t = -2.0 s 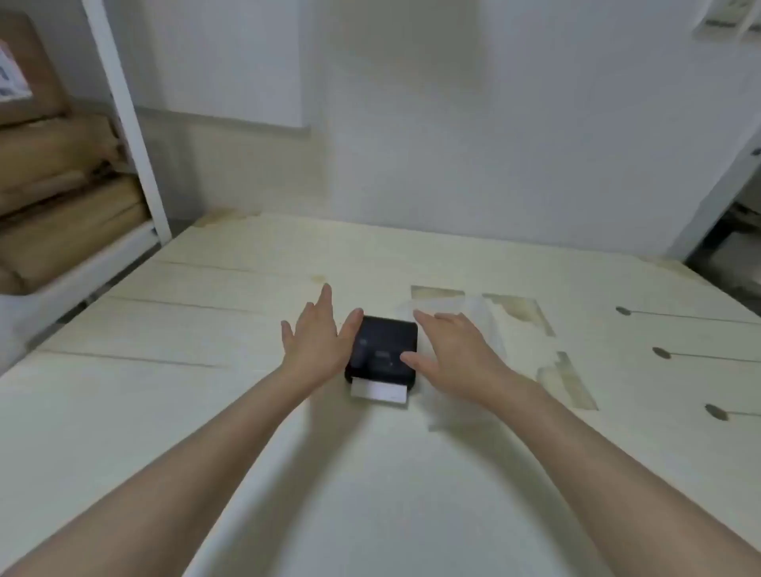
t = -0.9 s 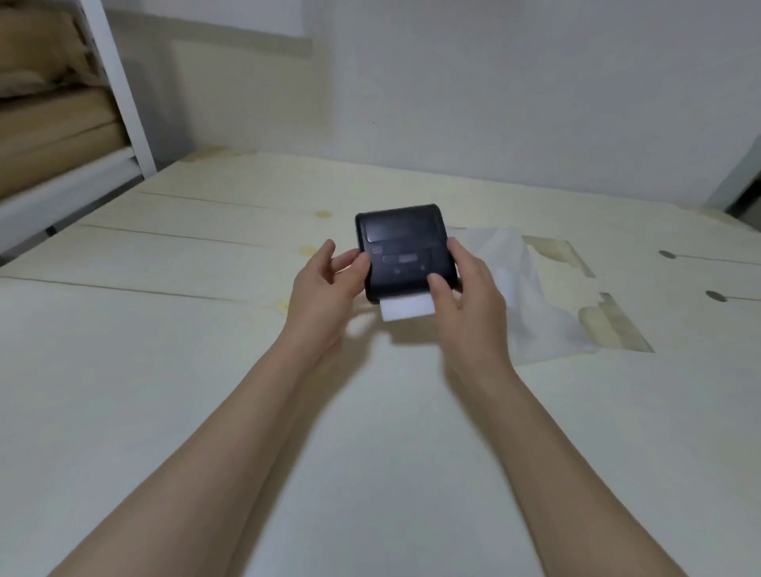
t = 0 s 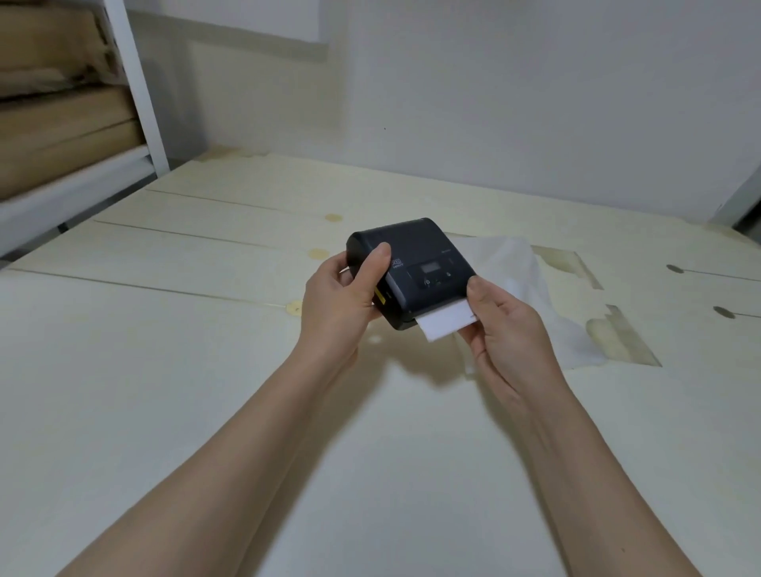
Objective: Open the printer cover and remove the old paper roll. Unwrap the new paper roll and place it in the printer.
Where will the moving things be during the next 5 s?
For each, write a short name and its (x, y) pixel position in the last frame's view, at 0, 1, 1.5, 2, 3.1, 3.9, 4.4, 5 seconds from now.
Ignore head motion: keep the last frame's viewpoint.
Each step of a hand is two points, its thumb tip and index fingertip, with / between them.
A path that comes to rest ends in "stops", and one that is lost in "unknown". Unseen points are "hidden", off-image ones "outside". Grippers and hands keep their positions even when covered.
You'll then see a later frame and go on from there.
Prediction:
black portable printer: (410, 270) (408, 302) (407, 310) (404, 305) (401, 287) stops
old white paper strip: (446, 320) (425, 349) (425, 362) (414, 345) (414, 345) (644, 362) outside outside
left hand: (385, 247)/(384, 254) (372, 277)/(385, 280) (397, 327)/(379, 258) (388, 328)/(365, 243) (366, 252)/(373, 229) (459, 311)/(439, 258) (518, 354)/(521, 345) (584, 366)/(585, 339)
right hand: (471, 281)/(449, 276) (451, 312)/(445, 296) (448, 331)/(452, 293) (457, 304)/(464, 273) (425, 293)/(453, 237) (583, 358)/(586, 336) (602, 384)/(597, 352) (606, 359)/(600, 337)

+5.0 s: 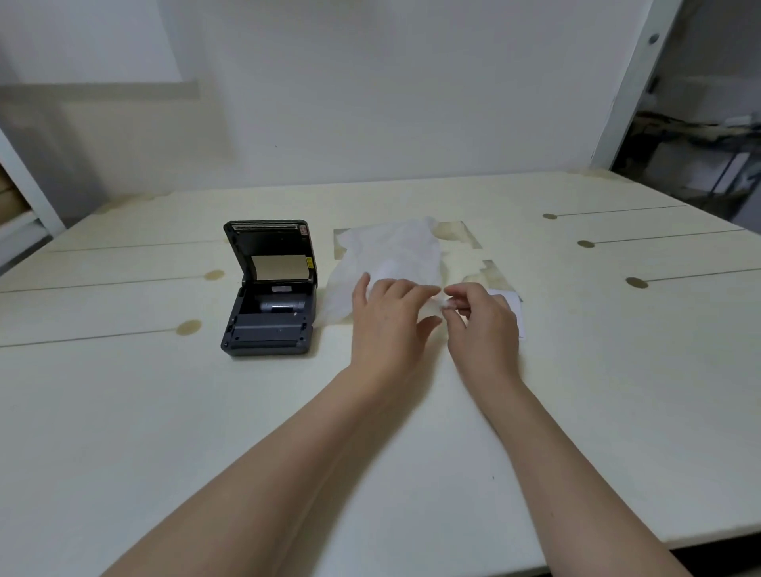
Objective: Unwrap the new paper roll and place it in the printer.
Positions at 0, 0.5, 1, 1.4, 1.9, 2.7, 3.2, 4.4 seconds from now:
translucent white wrapping sheet: (390, 264) (398, 269) (405, 285) (405, 285) (417, 293) (410, 293) (392, 289) (432, 297)
new white paper roll with red print: (389, 276) (389, 276) (389, 276) hidden hidden (408, 325) (426, 276) (344, 280)
left hand: (434, 315)/(433, 292) (381, 304)/(376, 308) (347, 298)/(341, 281) (413, 270)/(385, 234) (413, 275)/(402, 288) (393, 302)/(404, 308) (382, 284)/(401, 279) (321, 266)/(324, 243)
right hand: (451, 305)/(445, 287) (490, 298)/(489, 300) (496, 297)/(494, 272) (422, 295)/(449, 273) (445, 283)/(444, 287) (403, 331)/(399, 307) (434, 266)/(423, 258) (355, 272)/(349, 270)

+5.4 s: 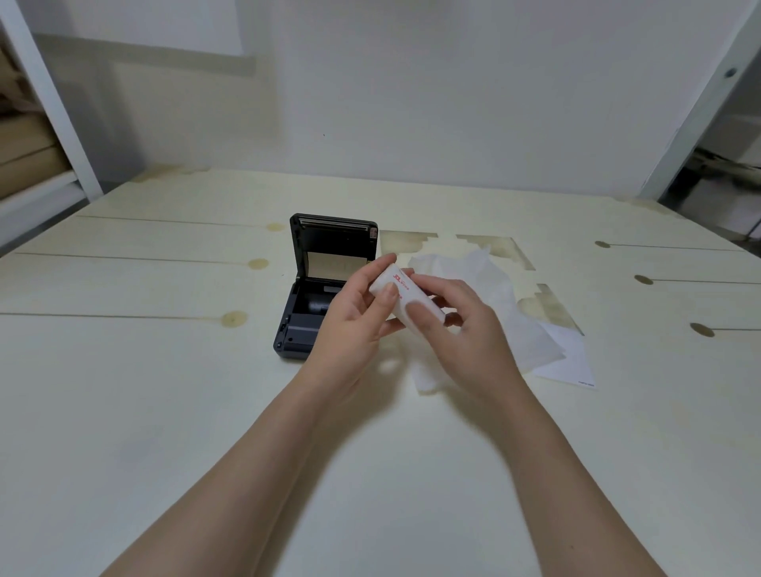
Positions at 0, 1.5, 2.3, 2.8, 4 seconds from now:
new white paper roll with red print: (407, 297) (345, 270) (328, 298) (326, 300) (336, 303)
left hand: (392, 284)/(393, 256) (319, 276)/(324, 238) (310, 299)/(319, 282) (321, 367)/(323, 289) (339, 340)/(332, 287)
right hand: (410, 299)/(405, 280) (344, 273)/(356, 239) (349, 301)/(343, 288) (351, 304)/(344, 302) (355, 312)/(348, 305)

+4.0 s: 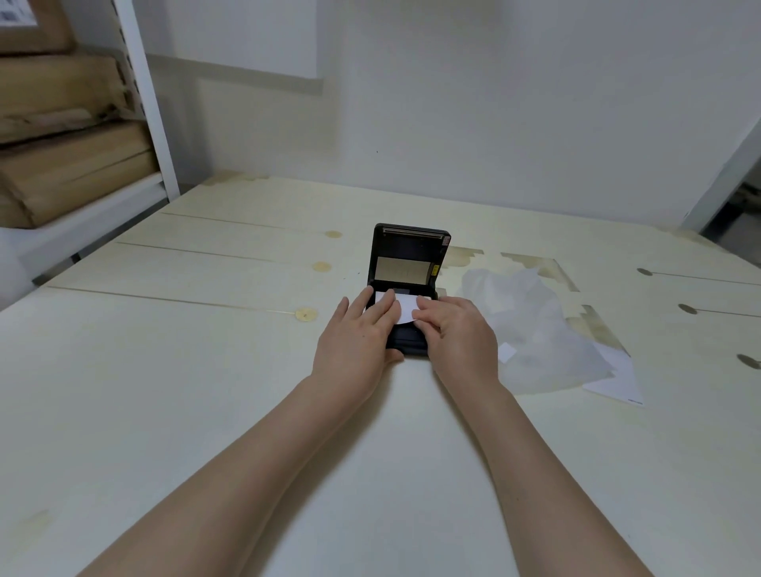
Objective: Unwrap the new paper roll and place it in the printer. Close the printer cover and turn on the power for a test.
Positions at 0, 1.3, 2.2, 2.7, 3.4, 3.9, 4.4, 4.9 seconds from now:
black portable printer: (403, 290) (403, 290) (403, 289) (400, 302) (402, 307) (404, 308) (416, 318) (427, 331)
new white paper roll with red print: (402, 307) (404, 327) (404, 330) (403, 344) (406, 357) (406, 357) (400, 364) (391, 376)
left hand: (405, 341)/(400, 292) (386, 319)/(388, 301) (387, 322)/(386, 288) (395, 344)/(387, 255) (396, 341)/(398, 305) (375, 309)/(390, 302) (387, 304)/(395, 289) (393, 318)/(397, 290)
right hand: (419, 317)/(411, 310) (433, 355)/(425, 361) (445, 238)/(448, 211) (436, 303)/(426, 289) (429, 327)/(419, 319) (436, 328)/(423, 318) (435, 293)/(450, 280) (440, 294)/(447, 286)

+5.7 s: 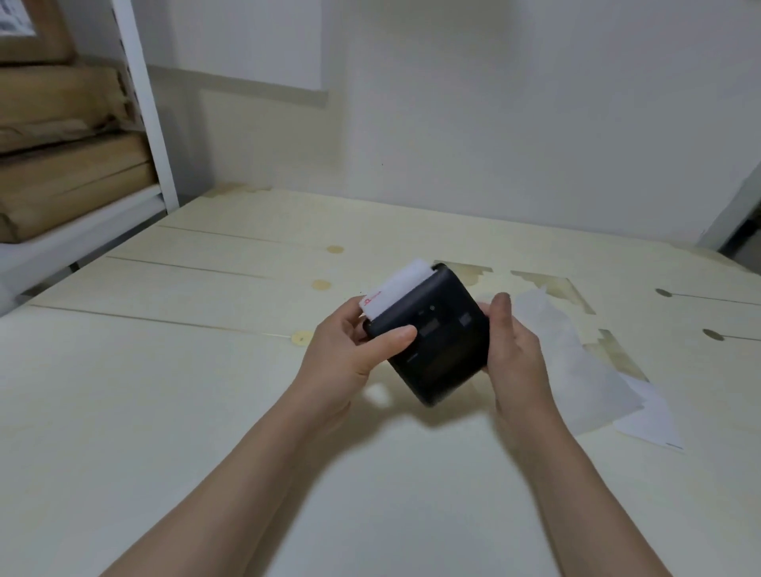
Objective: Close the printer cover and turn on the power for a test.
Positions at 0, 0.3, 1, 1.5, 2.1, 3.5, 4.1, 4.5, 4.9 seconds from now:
black portable printer: (430, 335) (410, 341) (407, 342) (412, 346) (405, 336) (412, 320) stops
new white paper roll with red print: (395, 288) (389, 285) (385, 286) (393, 286) (374, 285) (412, 377) stops
left hand: (407, 336)/(400, 303) (377, 298)/(382, 291) (370, 290)/(376, 293) (381, 301)/(380, 290) (363, 295)/(369, 295) (400, 347)/(381, 290) (403, 345)/(380, 285) stops
right hand: (499, 292)/(456, 302) (464, 314)/(429, 306) (450, 305)/(425, 338) (458, 311)/(431, 334) (459, 296)/(438, 312) (453, 322)/(442, 305) (441, 337)/(446, 302) stops

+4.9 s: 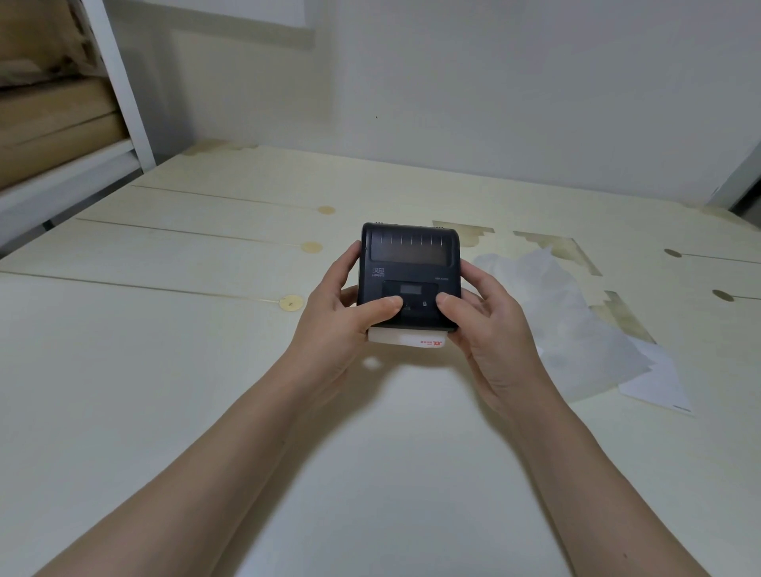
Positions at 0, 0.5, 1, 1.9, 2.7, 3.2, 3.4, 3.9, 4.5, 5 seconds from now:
black portable printer: (409, 276) (409, 274) (410, 274) (418, 271) (418, 270) (418, 271) (412, 269) (381, 265) (379, 278) (376, 280)
new white paper roll with red print: (407, 338) (407, 337) (406, 336) (413, 334) (414, 335) (413, 333) (411, 333) (393, 340) (391, 356) (385, 357)
left hand: (398, 306)/(373, 241) (401, 304)/(372, 236) (399, 302)/(373, 235) (379, 278)/(374, 230) (381, 278)/(376, 231) (380, 277)/(374, 230) (373, 270)/(368, 229) (349, 268)/(334, 232) (351, 270)/(344, 243) (344, 276)/(353, 258)
right hand: (440, 300)/(447, 260) (440, 299)/(447, 259) (440, 300)/(445, 257) (434, 306)/(454, 256) (437, 307)/(456, 256) (435, 306)/(456, 256) (435, 295)/(450, 250) (439, 276)/(459, 253) (442, 280)/(450, 267) (432, 287)/(432, 273)

